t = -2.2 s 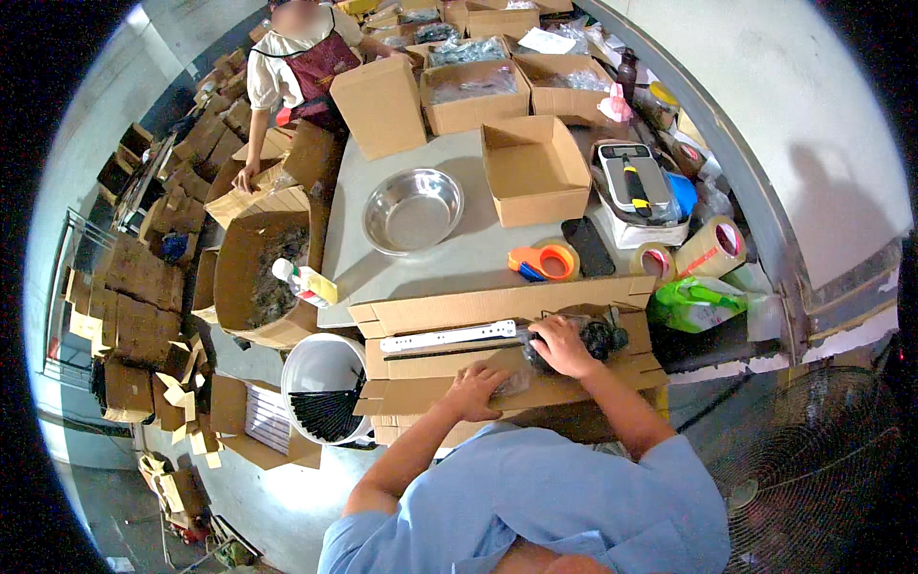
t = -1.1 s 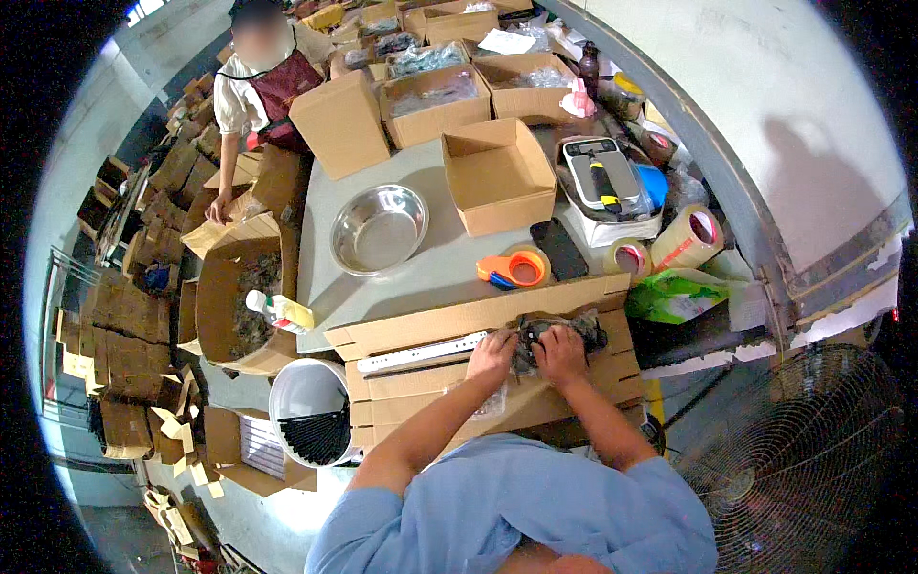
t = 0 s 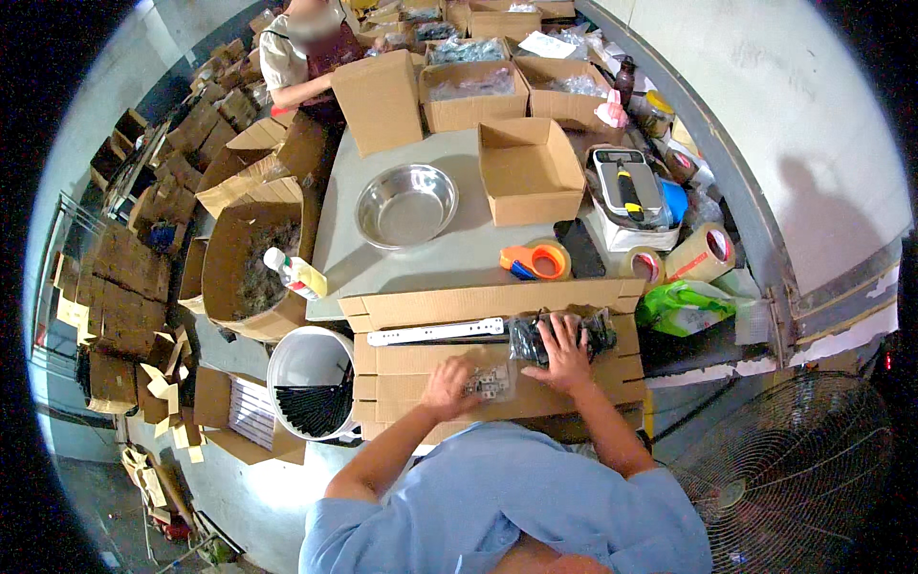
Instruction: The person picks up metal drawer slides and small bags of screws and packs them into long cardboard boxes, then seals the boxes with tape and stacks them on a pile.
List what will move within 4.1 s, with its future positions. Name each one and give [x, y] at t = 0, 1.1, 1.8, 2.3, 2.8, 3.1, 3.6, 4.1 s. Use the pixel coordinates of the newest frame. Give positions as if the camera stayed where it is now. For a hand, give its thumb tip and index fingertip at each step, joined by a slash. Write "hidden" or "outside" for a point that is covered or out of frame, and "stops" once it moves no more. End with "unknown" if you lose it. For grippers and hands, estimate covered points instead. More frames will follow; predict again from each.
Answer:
long cardboard box: [495, 353] [488, 351] [496, 341] [493, 344] [503, 343] [501, 332] [507, 344] [491, 342]
left hand: [472, 392]/[471, 365] [493, 386]/[501, 361] [502, 361]/[513, 352] [499, 367]/[503, 359] [503, 365]/[500, 357] [492, 364]/[495, 353] [494, 364]/[497, 353] [497, 374]/[502, 356]
right hand: [528, 367]/[545, 323] [551, 370]/[565, 359] [565, 363]/[574, 354] [574, 363]/[574, 359] [567, 365]/[572, 356] [562, 361]/[562, 358] [567, 360]/[570, 356] [485, 368]/[497, 346]

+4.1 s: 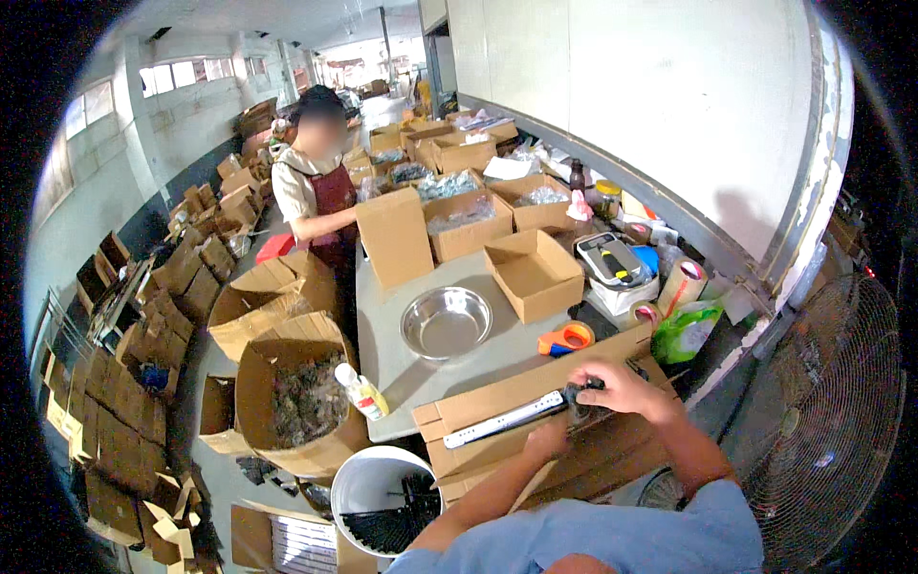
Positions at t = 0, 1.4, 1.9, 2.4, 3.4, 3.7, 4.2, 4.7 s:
right hand: [577, 404]/[578, 387] outside outside outside [748, 561]/[737, 573] outside outside/[770, 571] [542, 421]/[545, 400]

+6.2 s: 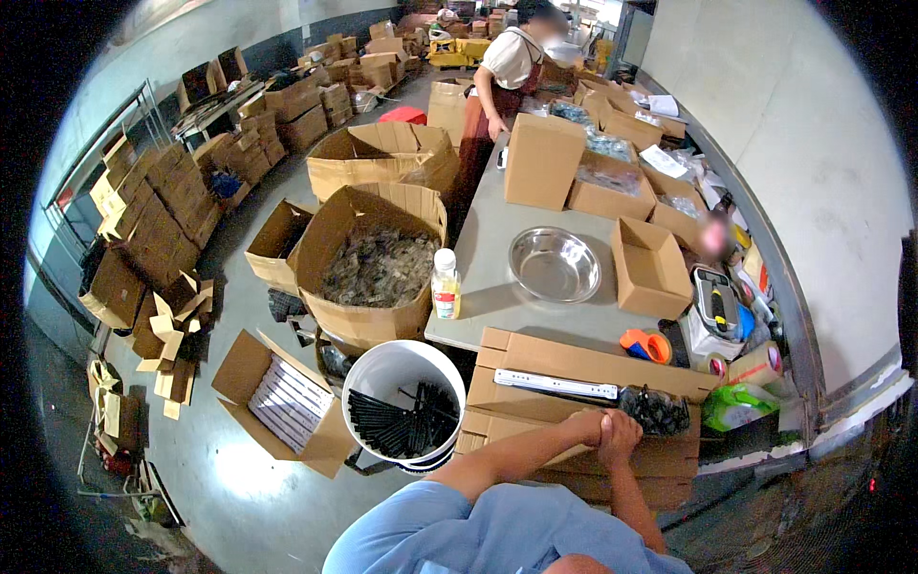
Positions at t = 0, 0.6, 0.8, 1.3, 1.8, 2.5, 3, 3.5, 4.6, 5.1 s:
steel bowl: [554, 264] [554, 264] [554, 264] [554, 264] [554, 264] [554, 264] [554, 264] [554, 264] [551, 278] [580, 283]
bunch of clear screw bags: hidden hidden hidden hidden hidden hidden hidden hidden [552, 301] [578, 288]
right hand: [606, 419]/[606, 413] [605, 419]/[605, 414] [605, 420]/[606, 414] [606, 419]/[606, 413] [605, 418]/[606, 413] [604, 419]/[605, 413] [605, 420]/[606, 414] [606, 420]/[606, 413] [574, 309]/[569, 314] [613, 333]/[615, 321]

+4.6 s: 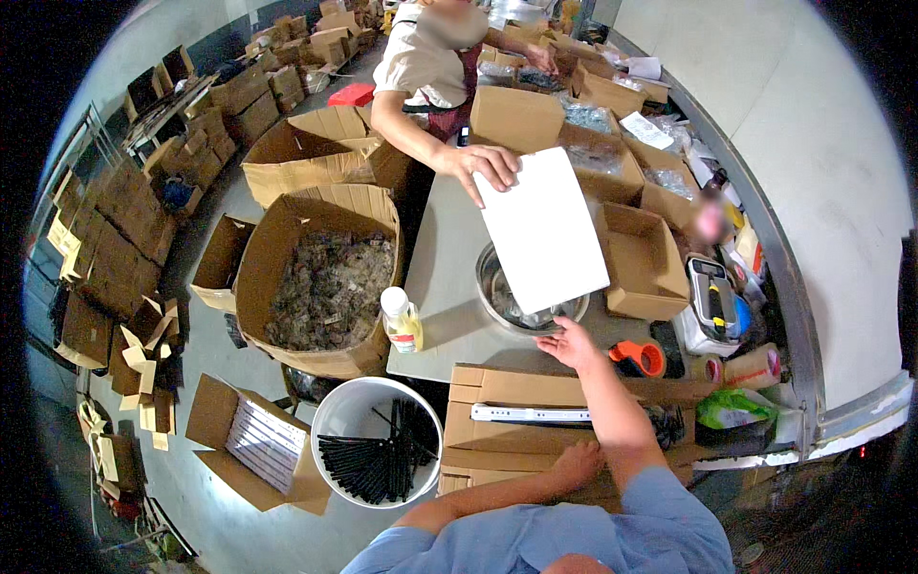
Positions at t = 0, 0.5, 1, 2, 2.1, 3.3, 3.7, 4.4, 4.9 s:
long cardboard box: [571, 433] [566, 437] [576, 452] [568, 439] [568, 439] [581, 434] [586, 425] [589, 424] [593, 433]
steel bowl: [528, 290] [566, 306] [556, 414] [561, 294] [545, 298] [536, 303] stops
bunch of clear screw bags: [531, 310] [561, 301] [544, 429] [554, 430] [548, 435] [584, 425] stops
left hand: [594, 464]/[593, 456] [596, 470]/[599, 457] [590, 478]/[601, 463] [566, 460]/[569, 447] [579, 452]/[594, 436] [544, 442]/[552, 388] [545, 432]/[555, 396] [544, 426]/[546, 394] [579, 447]/[569, 429]
right hand: [557, 319]/[550, 322] [604, 352]/[605, 336] [615, 421]/[612, 398] [597, 314]/[595, 315] [582, 314]/[579, 318] [612, 455]/[623, 406] [608, 434]/[616, 401] [603, 433]/[614, 402] [620, 462]/[630, 412]

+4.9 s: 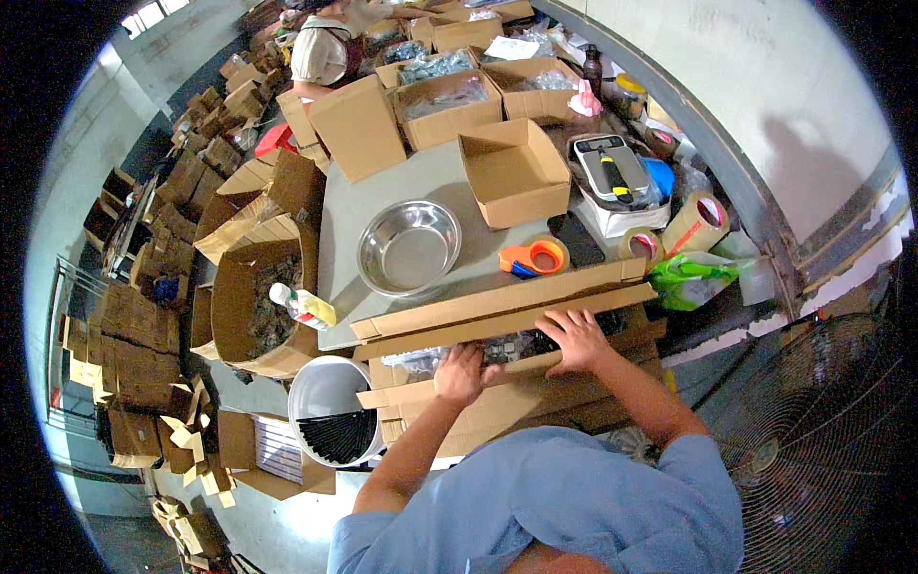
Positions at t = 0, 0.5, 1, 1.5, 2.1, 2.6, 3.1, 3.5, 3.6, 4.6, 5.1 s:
orange and blue tape dispenser: [534, 258] [534, 258] [534, 258] [534, 258] [534, 258] [533, 224] [591, 324] [606, 394] [603, 389] [401, 379] [415, 446]
left hand: [494, 369]/[479, 353] [485, 360]/[470, 324] [460, 392]/[436, 358] [438, 382]/[419, 360] [512, 380]/[519, 342] [569, 368]/[574, 337] [569, 368]/[573, 337] [566, 368]/[571, 337] [569, 368]/[575, 334] [439, 388]/[440, 364] [440, 387]/[443, 359]
right hand: [551, 375]/[540, 320] [543, 368]/[543, 328] [543, 373]/[535, 323] [543, 375]/[532, 322] [535, 335]/[529, 304] [539, 261]/[546, 228] [586, 310]/[582, 299] [601, 384]/[598, 366] [602, 378]/[599, 367] [434, 345]/[439, 333] [451, 411]/[457, 396]

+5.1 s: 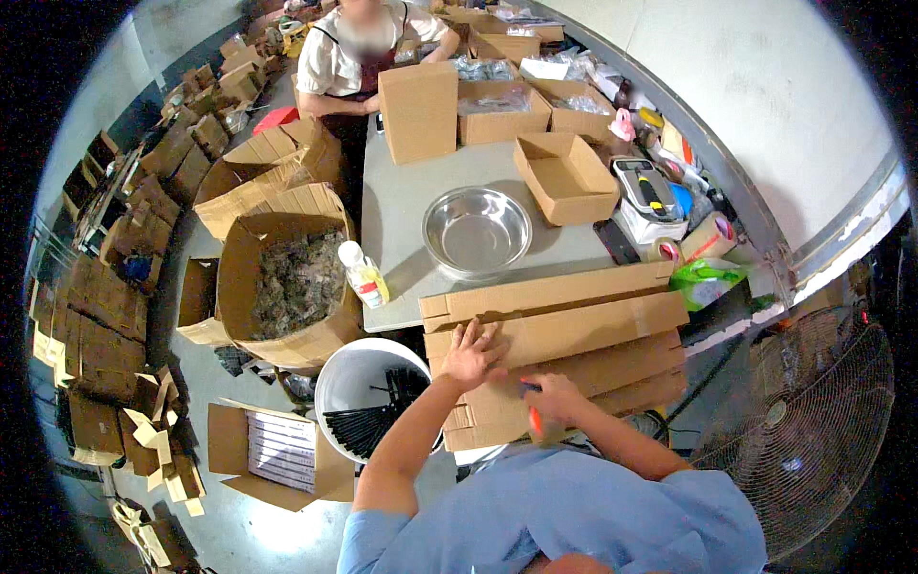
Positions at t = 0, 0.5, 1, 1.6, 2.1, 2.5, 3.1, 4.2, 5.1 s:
long cardboard box: [556, 337] [557, 334] [517, 339] [532, 348] [529, 346] [523, 346] [523, 353] [569, 344] [557, 357]
orange and blue tape dispenser: [538, 410] [601, 317] [586, 362] [586, 362] [586, 362] [509, 372] [530, 372] [645, 312] [544, 380]
left hand: [504, 370]/[508, 342] [524, 356]/[530, 315] [481, 357]/[440, 369] [480, 375]/[476, 382] [476, 372]/[470, 376] [445, 376]/[466, 372] [452, 381]/[462, 384] [561, 385]/[557, 331] [601, 344]/[605, 322]
right hand: [525, 390]/[524, 377] [566, 350]/[570, 321] [460, 348]/[440, 344] [454, 374]/[462, 367] [569, 348]/[560, 329] [540, 375]/[529, 342] [556, 359]/[526, 348] [649, 306]/[641, 286] [595, 355]/[609, 340]

